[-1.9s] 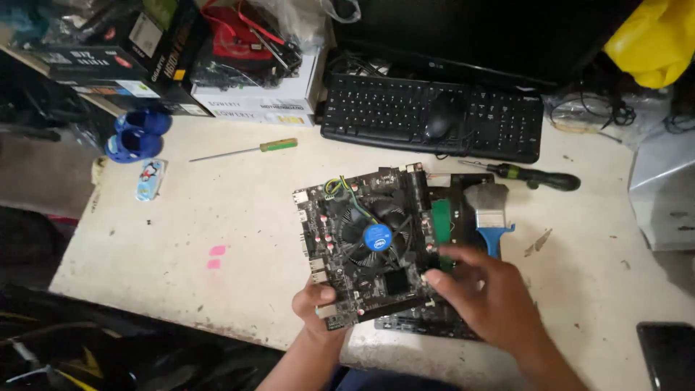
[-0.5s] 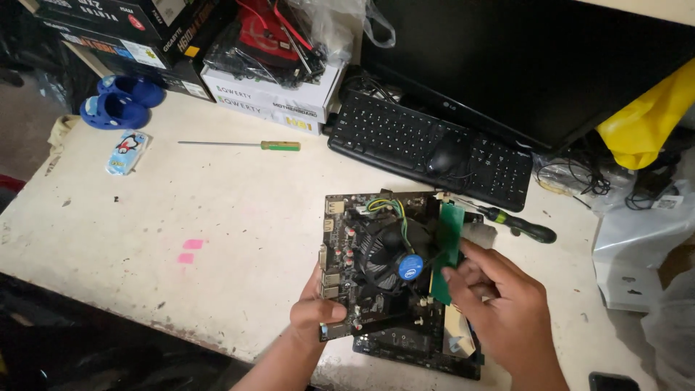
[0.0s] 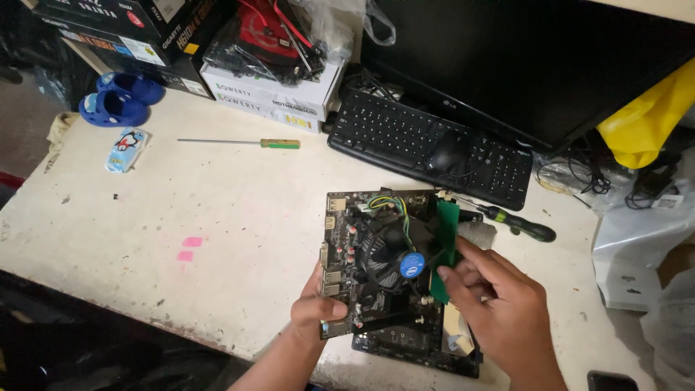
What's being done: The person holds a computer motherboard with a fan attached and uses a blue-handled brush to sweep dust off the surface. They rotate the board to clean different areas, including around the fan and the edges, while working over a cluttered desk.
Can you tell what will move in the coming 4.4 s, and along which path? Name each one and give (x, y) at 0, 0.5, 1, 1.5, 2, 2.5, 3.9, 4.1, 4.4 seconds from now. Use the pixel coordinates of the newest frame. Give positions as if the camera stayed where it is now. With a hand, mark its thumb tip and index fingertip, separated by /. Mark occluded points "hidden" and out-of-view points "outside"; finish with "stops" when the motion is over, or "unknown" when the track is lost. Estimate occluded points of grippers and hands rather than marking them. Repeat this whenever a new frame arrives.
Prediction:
small motherboard with CPU fan: (386, 262) (384, 254) (381, 254) (380, 255) (357, 253) (364, 248) (413, 287) (416, 287) (421, 284)
left hand: (343, 308)/(368, 237) (342, 297)/(370, 225) (341, 297)/(368, 226) (336, 296)/(351, 238) (307, 274)/(342, 247) (313, 277)/(344, 246) (364, 350)/(391, 260) (373, 351)/(401, 281) (377, 326)/(409, 248)
right hand: (444, 277)/(453, 241) (443, 270)/(458, 230) (435, 272)/(450, 224) (429, 266)/(457, 220) (466, 310)/(446, 239) (442, 288)/(434, 238) (483, 259)/(481, 222) (479, 254)/(473, 223) (508, 266)/(509, 220)

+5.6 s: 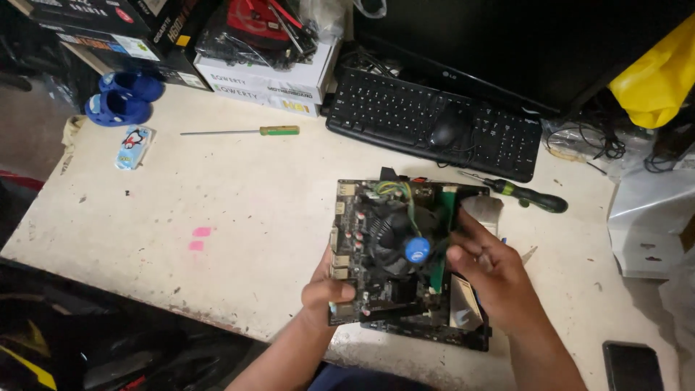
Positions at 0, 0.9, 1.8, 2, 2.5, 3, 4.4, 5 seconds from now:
small motherboard with CPU fan: (394, 252) (330, 213) (362, 174) (357, 167) (374, 182) (372, 194) (371, 179) (364, 179)
blue-handled brush: (483, 225) (483, 225) (466, 236) (465, 217) (401, 236) (320, 267) (351, 262) (350, 273)
left hand: (353, 290)/(372, 220) (293, 240)/(309, 212) (329, 198)/(338, 188) (324, 192)/(338, 179) (339, 206)/(349, 198) (348, 220)/(348, 188) (344, 212)/(355, 189) (341, 215)/(345, 188)
right hand: (454, 253)/(458, 208) (510, 230)/(525, 200) (489, 251)/(497, 232) (507, 238)/(494, 231) (449, 229)/(459, 222) (413, 227)/(400, 203) (433, 239)/(443, 269) (421, 253)/(430, 283)

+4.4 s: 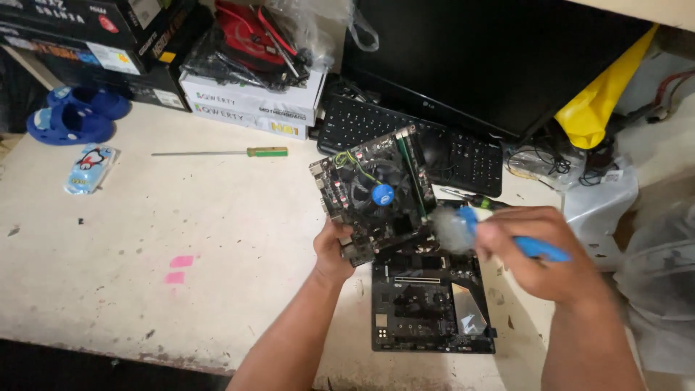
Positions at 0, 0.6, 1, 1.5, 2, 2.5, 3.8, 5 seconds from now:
small motherboard with CPU fan: (375, 195) (372, 194) (364, 198) (369, 196) (356, 188) (351, 187) (340, 181) (384, 203)
blue-handled brush: (483, 231) (476, 249) (429, 261) (491, 222) (486, 221) (420, 233) (521, 267) (497, 286)
left hand: (349, 229)/(358, 206) (351, 230)/(353, 203) (358, 245)/(356, 228) (368, 248)/(364, 249) (362, 245)/(348, 243) (356, 238)/(345, 242) (326, 226)/(325, 213) (365, 245)/(349, 233)
right hand: (484, 231)/(486, 264) (470, 248)/(473, 279) (423, 283)/(416, 289) (507, 226)/(486, 247) (486, 239)/(486, 222) (420, 263)/(407, 250) (497, 311)/(501, 279) (499, 217)/(501, 205)

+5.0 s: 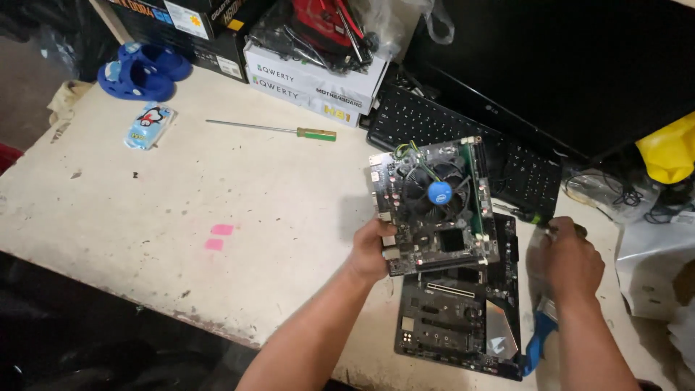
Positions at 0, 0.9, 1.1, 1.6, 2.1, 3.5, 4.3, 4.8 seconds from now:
small motherboard with CPU fan: (434, 207) (424, 206) stops
silver coin cell battery: hidden (479, 247) (442, 240) (428, 238) (429, 235) (427, 235) stops
left hand: (407, 248)/(393, 233) (395, 238)/(401, 235) (395, 237)/(401, 233) (397, 238)/(401, 225) (400, 238)/(403, 228) (395, 234)/(396, 232) (397, 228)/(388, 207) (401, 226)/(404, 217)
right hand: (550, 240)/(553, 228) (481, 257)/(482, 248) (447, 255)/(448, 237) (434, 240)/(430, 234) (435, 239)/(429, 237) (437, 241)/(431, 237) (434, 236)/(436, 230) (432, 239)/(436, 233)

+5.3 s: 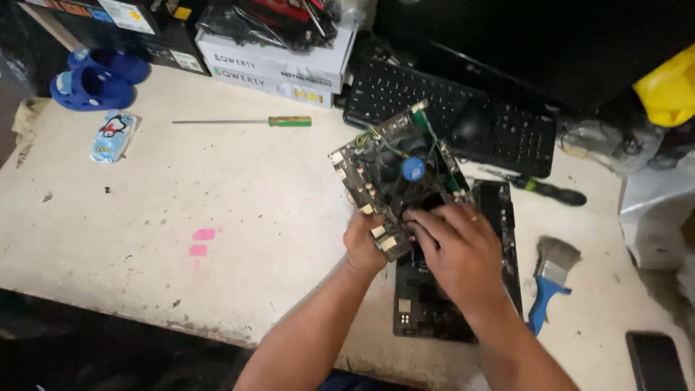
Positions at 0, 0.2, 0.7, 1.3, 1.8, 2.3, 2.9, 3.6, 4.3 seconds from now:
small motherboard with CPU fan: (399, 180) (397, 180) (400, 182) (401, 182) (405, 180) (418, 182) (409, 182) (431, 198) (447, 216)
blue-handled brush: (548, 285) (548, 285) (548, 285) (548, 285) (548, 285) (549, 286) (597, 282) (538, 237) (592, 212)
silver coin cell battery: (407, 216) (408, 215) hidden hidden (404, 213) (408, 212) (402, 216) (415, 233) (419, 248)
left hand: (388, 218)/(390, 203) (388, 221)/(391, 208) (387, 218)/(389, 209) (385, 214)/(384, 210) (373, 209)/(387, 187) (375, 210)/(394, 194) (369, 215)/(394, 199) (378, 224)/(402, 220) (386, 232)/(416, 223)
right hand: (413, 222)/(414, 212) (418, 219)/(415, 215) (417, 217)/(421, 218) (416, 218)/(420, 225) (419, 240)/(409, 229) (569, 299)/(561, 275) (598, 294)/(598, 275) (494, 257)/(519, 202) (555, 210)/(559, 159)

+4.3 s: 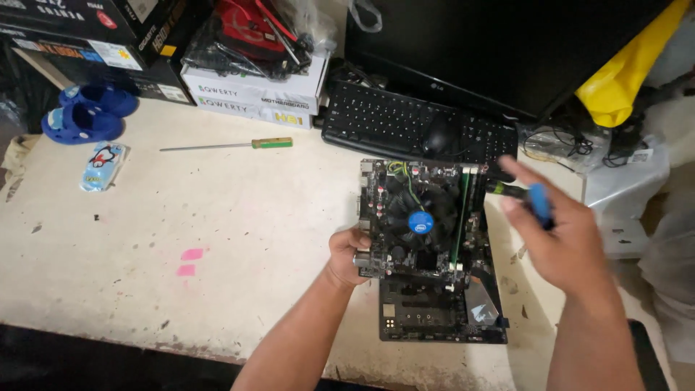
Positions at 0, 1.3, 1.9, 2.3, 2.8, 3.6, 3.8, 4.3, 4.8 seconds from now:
small motherboard with CPU fan: (421, 220) (431, 236) (420, 238) (435, 234) (406, 217) (349, 198) (351, 196) (374, 210) (394, 239)
blue-handled brush: (539, 203) (499, 144) (375, 173) (392, 140) (493, 202) (558, 261) (530, 276) (598, 252) (666, 232)
silver coin cell battery: (399, 252) (422, 267) (416, 259) (427, 264) (413, 250) (400, 247) (396, 247) (387, 245) (389, 251)
left hand: (367, 240)/(393, 229) (390, 253)/(402, 248) (393, 252)/(406, 241) (407, 283)/(404, 263) (387, 243)/(399, 237) (328, 236)/(337, 209) (346, 243)/(336, 210) (354, 253)/(347, 205) (365, 272)/(378, 237)
right hand: (507, 204)/(508, 160) (506, 126)/(490, 131) (371, 173)/(377, 180) (397, 133)/(398, 140) (495, 202)/(480, 186) (514, 278)/(489, 263) (489, 300)/(469, 295) (544, 250)/(534, 251) (606, 238)/(572, 224)

